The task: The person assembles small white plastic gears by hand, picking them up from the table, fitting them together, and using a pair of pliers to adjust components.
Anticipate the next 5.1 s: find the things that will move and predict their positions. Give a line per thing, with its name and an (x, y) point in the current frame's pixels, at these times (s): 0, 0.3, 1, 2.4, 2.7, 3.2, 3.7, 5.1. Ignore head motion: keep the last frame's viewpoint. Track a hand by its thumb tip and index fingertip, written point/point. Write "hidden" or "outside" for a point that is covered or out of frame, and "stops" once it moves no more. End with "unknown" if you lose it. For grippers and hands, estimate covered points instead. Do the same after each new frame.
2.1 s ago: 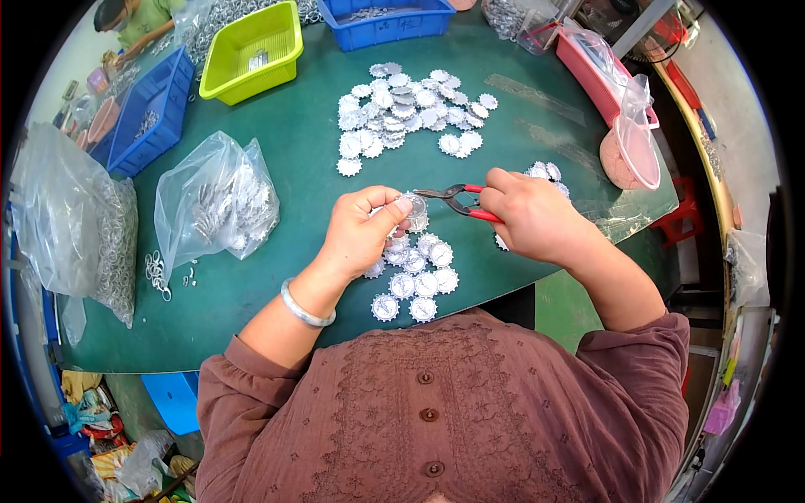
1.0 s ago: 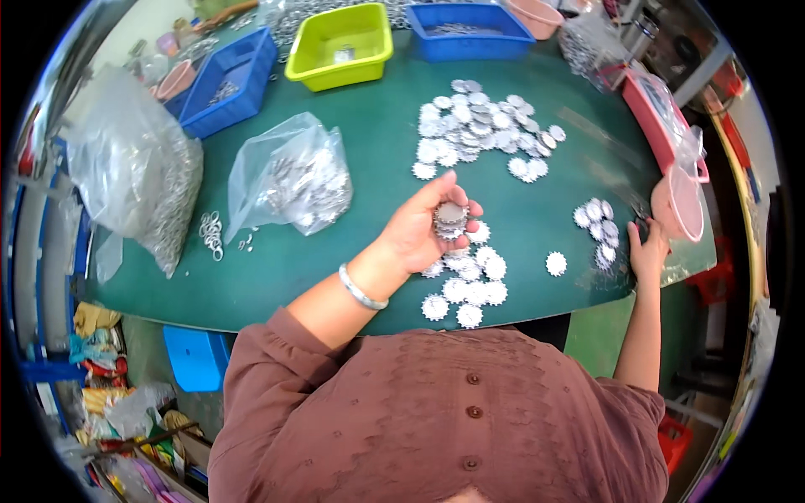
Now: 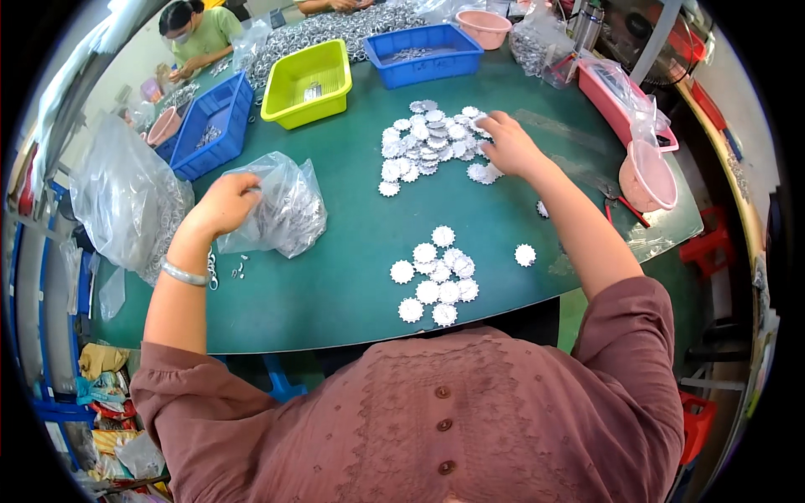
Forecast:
white gear: hidden hidden (395, 191) (394, 195) (370, 185) (371, 206) (382, 209) (382, 180)
white gear: hidden hidden hidden hidden (391, 202) (396, 196) (397, 204) (377, 238)
left hand: (256, 191)/(261, 182) (297, 192)/(296, 181) (389, 201)/(382, 189) (390, 187)/(395, 179) (366, 178)/(369, 172) (374, 185)/(377, 185) (394, 212)/(384, 202) (372, 180)/(385, 177)
right hand: (483, 145)/(477, 124) (426, 163)/(421, 142) (410, 186)/(395, 178) (405, 192)/(410, 191) (407, 192)/(407, 184) (405, 208)/(403, 190) (409, 210)/(406, 193) (424, 169)/(420, 165)

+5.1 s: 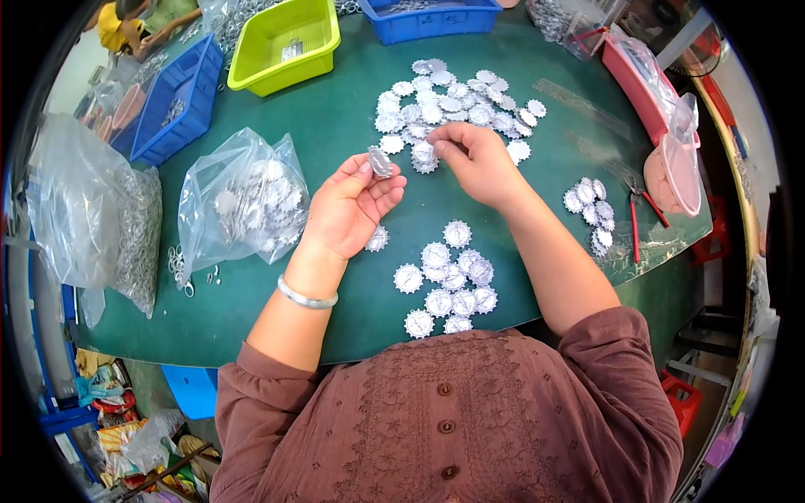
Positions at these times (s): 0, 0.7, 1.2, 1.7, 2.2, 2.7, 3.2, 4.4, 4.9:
white gear: (380, 161) (370, 187) hidden hidden hidden hidden hidden hidden hidden
white gear: hidden hidden (403, 166) (404, 165) (407, 191) (421, 243) stops
white gear: hidden hidden hidden hidden (426, 164) (429, 166) (408, 172) (383, 193) (382, 192)
left hand: (367, 162)/(383, 158) (320, 144)/(400, 148) (378, 162)/(391, 165) (384, 168)/(391, 163) (396, 180)/(398, 181) (412, 219)/(408, 210) (392, 173)/(398, 174) (373, 159)/(405, 168) (365, 152)/(411, 163)
right hand: (433, 148)/(427, 141) (444, 147)/(435, 138) (424, 163)/(412, 152) (422, 160)/(414, 133) (440, 148)/(433, 135) (437, 166)/(434, 148) (425, 164)/(419, 157) (417, 166)/(405, 161) (459, 133)/(451, 126)

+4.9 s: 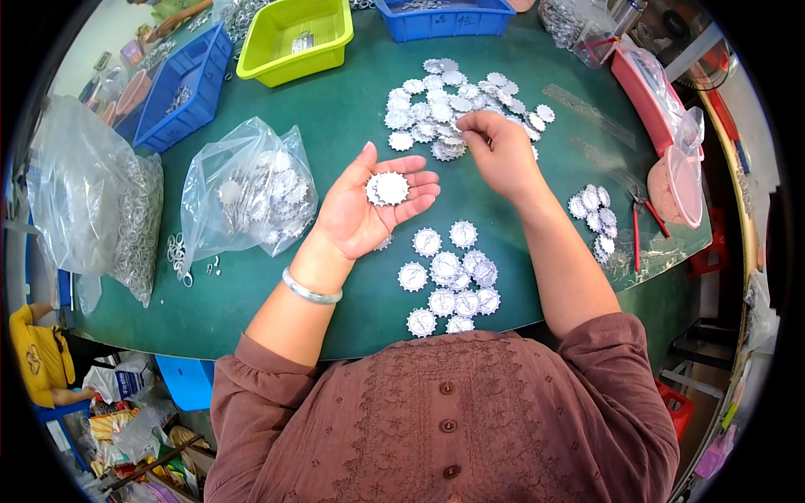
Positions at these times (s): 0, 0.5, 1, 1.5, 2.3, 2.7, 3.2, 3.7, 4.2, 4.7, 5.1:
white gear: (390, 189) (388, 205) (387, 203) hidden hidden (375, 188) (376, 188) (380, 189) (378, 185) hidden hidden
white gear: hidden hidden (436, 150) (416, 180) (410, 166) (412, 161) (413, 161) (397, 180) (397, 179) (388, 202) (388, 201)
left hand: (374, 148)/(419, 161) (404, 177)/(417, 174) (403, 172)/(413, 170) (402, 168)/(407, 175) (388, 163)/(399, 161) (375, 153)/(397, 158) (377, 154)/(398, 158) (378, 154)/(405, 159) (373, 151)/(405, 156) (397, 168)/(400, 167) (396, 165)/(403, 170)
right hand: (468, 134)/(460, 126) (459, 145)/(457, 141) (449, 140)/(446, 138) (425, 172)/(421, 166) (429, 166)/(424, 166) (433, 159)/(426, 160) (435, 156)/(425, 157) (459, 146)/(453, 134) (463, 147)/(458, 141) (438, 165)/(420, 149) (438, 155)/(426, 124)

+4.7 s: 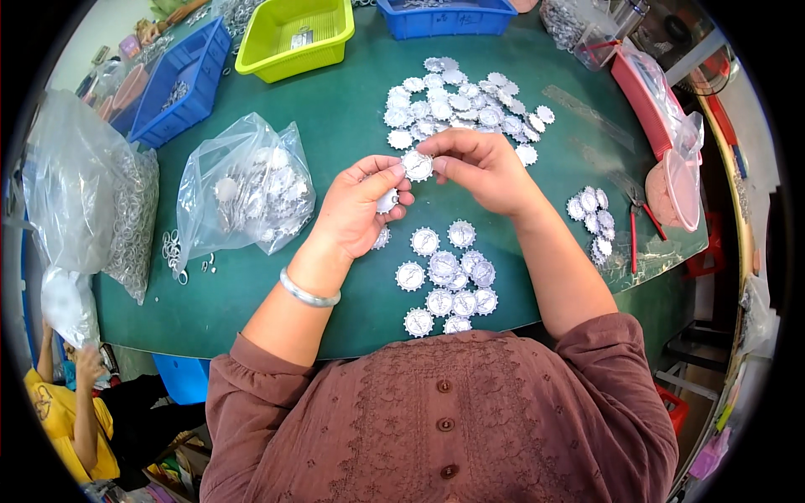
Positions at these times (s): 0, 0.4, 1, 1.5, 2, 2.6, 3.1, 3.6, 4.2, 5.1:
white gear: (418, 165) (421, 164) (416, 159) (420, 159) (418, 157) (386, 185) (388, 203) (372, 198) (380, 204) hidden
white gear: hidden hidden hidden hidden hidden (442, 153) (424, 154) (516, 127) hidden hidden
left hand: (398, 167)/(401, 165) (396, 163)/(404, 169) (396, 165)/(407, 160) (390, 162)/(404, 157) (385, 157)/(403, 156) (390, 170)/(400, 158) (400, 169)/(407, 166) (384, 164)/(394, 161) (396, 171)/(405, 169) (424, 180)/(424, 179)
right hand: (439, 165)/(422, 148) (440, 154)/(428, 123) (441, 153)/(425, 142) (439, 157)/(427, 142) (436, 160)/(423, 142) (448, 165)/(452, 149) (444, 147)/(436, 150) (531, 130)/(531, 125) (557, 176)/(553, 166) (460, 176)/(458, 170)

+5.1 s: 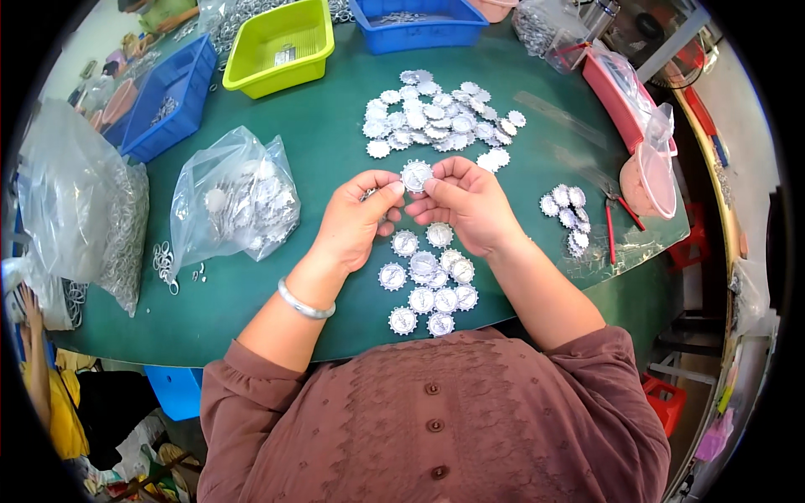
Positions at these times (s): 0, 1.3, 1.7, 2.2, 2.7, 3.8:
white gear: (416, 176) (402, 187) (402, 190) (419, 193) (418, 193) (414, 185)
white gear: hidden hidden (487, 162) (488, 163) (489, 166) (423, 206)
left hand: (400, 185)/(400, 185) (385, 177)/(413, 179) (387, 179)/(421, 185) (411, 201)/(409, 191) (402, 193)/(408, 190) (412, 194)/(423, 184)
right hand: (433, 179)/(431, 174) (444, 190)/(437, 180) (506, 165)/(499, 150) (496, 174)/(490, 151) (495, 172)/(495, 156) (432, 209)/(430, 193)

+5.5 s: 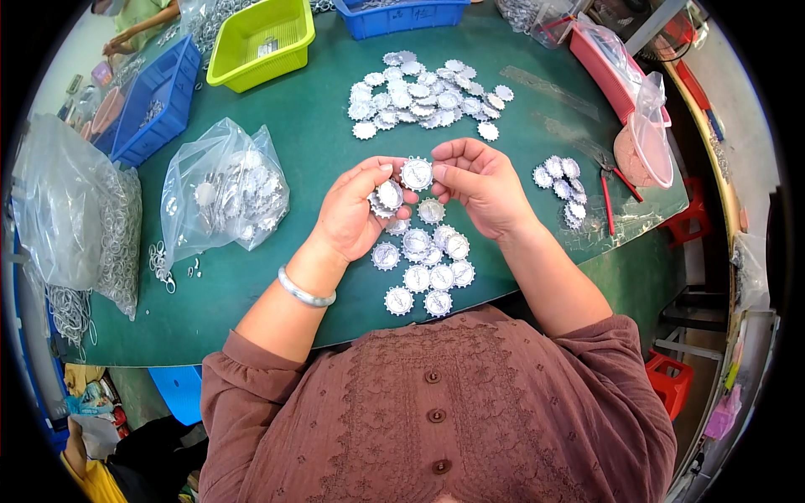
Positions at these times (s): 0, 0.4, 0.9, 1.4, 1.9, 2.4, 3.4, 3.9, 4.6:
white gear: (416, 174) (394, 199) hidden hidden hidden hidden hidden hidden hidden
left hand: (384, 165)/(403, 164) (391, 158)/(407, 164) (172, 168)/(179, 158) (242, 176)/(219, 128) (200, 102)/(204, 66) (399, 146)/(406, 140) (399, 160)/(405, 154) stops
right hand: (440, 168)/(437, 156) (428, 183)/(414, 166) (473, 171)/(463, 162) (487, 143)/(482, 135) (448, 117)/(425, 100) (463, 151)/(451, 122) (437, 140)/(427, 133) (434, 154)/(427, 146) (440, 153)/(427, 146)

